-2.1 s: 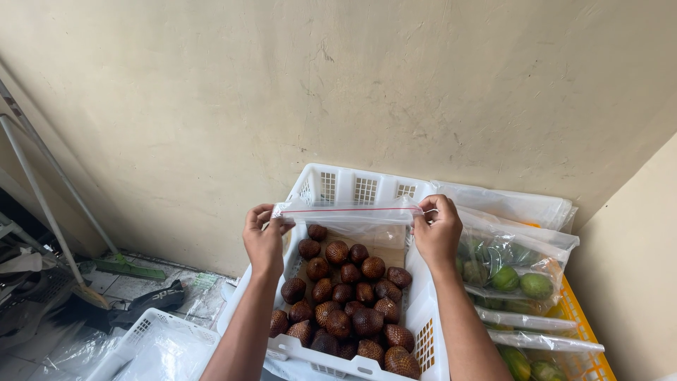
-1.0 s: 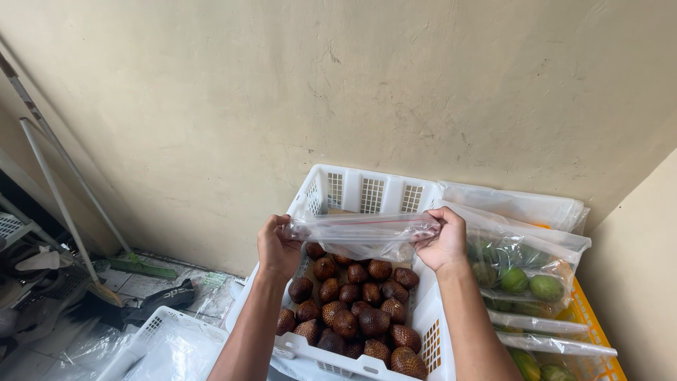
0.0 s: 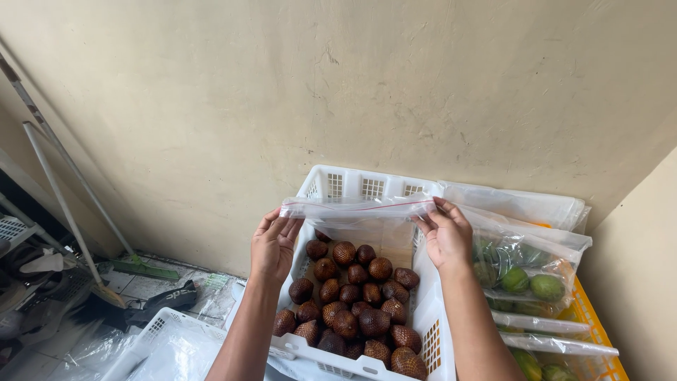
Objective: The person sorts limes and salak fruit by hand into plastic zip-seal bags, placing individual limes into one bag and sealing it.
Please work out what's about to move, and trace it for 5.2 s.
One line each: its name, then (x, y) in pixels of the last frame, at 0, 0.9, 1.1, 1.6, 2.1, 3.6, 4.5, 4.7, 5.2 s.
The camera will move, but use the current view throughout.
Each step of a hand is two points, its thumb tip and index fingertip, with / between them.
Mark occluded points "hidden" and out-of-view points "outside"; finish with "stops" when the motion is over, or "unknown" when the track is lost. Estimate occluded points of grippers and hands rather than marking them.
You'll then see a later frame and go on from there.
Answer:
clear zip-seal bag with red strip: (358, 217) (356, 221) (359, 223) (358, 212) (357, 227) (359, 222) (353, 215) (356, 219) (364, 233)
left hand: (286, 213)/(284, 207) (295, 222)/(294, 215) (293, 224)/(292, 216) (288, 219)/(283, 207) (293, 223)/(293, 224) (300, 227)/(290, 220) (284, 223)/(276, 213) (289, 224)/(285, 216) (293, 230)/(291, 231)
right hand: (431, 207)/(435, 198) (426, 213)/(419, 207) (429, 216)/(433, 203) (431, 209)/(433, 193) (421, 211)/(418, 213) (421, 222)/(415, 203) (419, 210)/(424, 199) (423, 216)/(425, 203) (433, 217)/(435, 222)

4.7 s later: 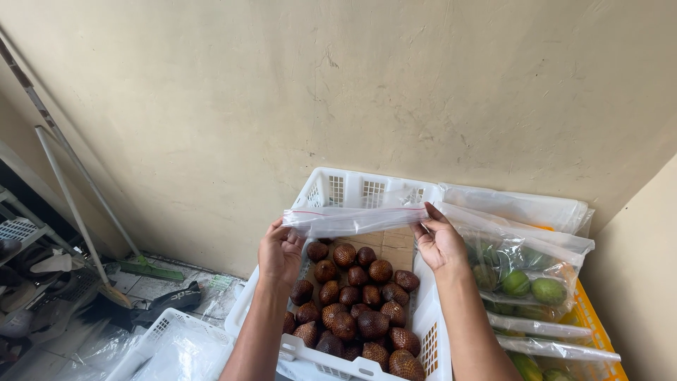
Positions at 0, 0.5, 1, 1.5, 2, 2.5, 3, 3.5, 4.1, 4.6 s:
clear zip-seal bag with red strip: (355, 220) (363, 234) (365, 224) (363, 221) (366, 229) (372, 232) (363, 234) stops
left hand: (289, 225)/(286, 217) (293, 231)/(292, 232) (304, 231)/(302, 220) (307, 231)/(300, 217) (314, 247)/(309, 223) (312, 245)/(331, 249) (311, 258)/(321, 226) (315, 262)/(323, 229) stops
right hand: (422, 218)/(425, 204) (432, 218)/(434, 223) (412, 226)/(422, 208) (415, 224)/(424, 197) (424, 213)/(426, 206) (424, 215)/(426, 209) (405, 225)/(413, 207) (407, 226)/(412, 211) stops

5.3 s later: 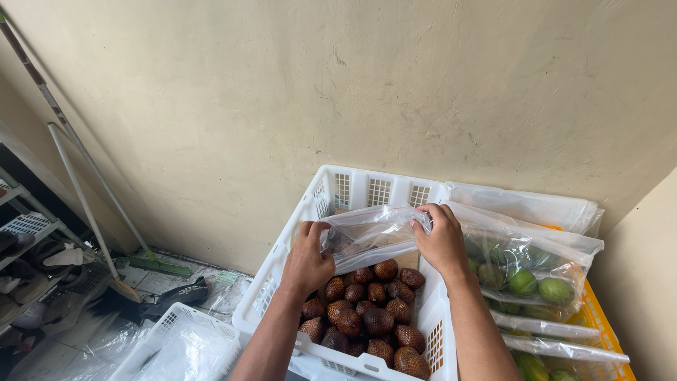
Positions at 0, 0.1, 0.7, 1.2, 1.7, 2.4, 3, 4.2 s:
clear zip-seal bag with red strip: (370, 236) (371, 236) (371, 259) (364, 265) (364, 266) (365, 268) (371, 264) (378, 279)
green lime: hidden hidden hidden hidden outside outside (546, 316) (324, 302)
left hand: (321, 258)/(328, 226) (321, 258)/(329, 228) (337, 269)/(350, 242) (337, 257)/(341, 239) (326, 242)/(329, 233) (324, 242)/(323, 240) (332, 246)/(337, 246) (333, 257)/(336, 250)
right hand: (415, 223)/(419, 210) (410, 225)/(423, 204) (380, 286)/(370, 229) (394, 224)/(388, 226) (550, 216)/(540, 216) outside (579, 334)/(551, 289) (336, 275)/(337, 277)

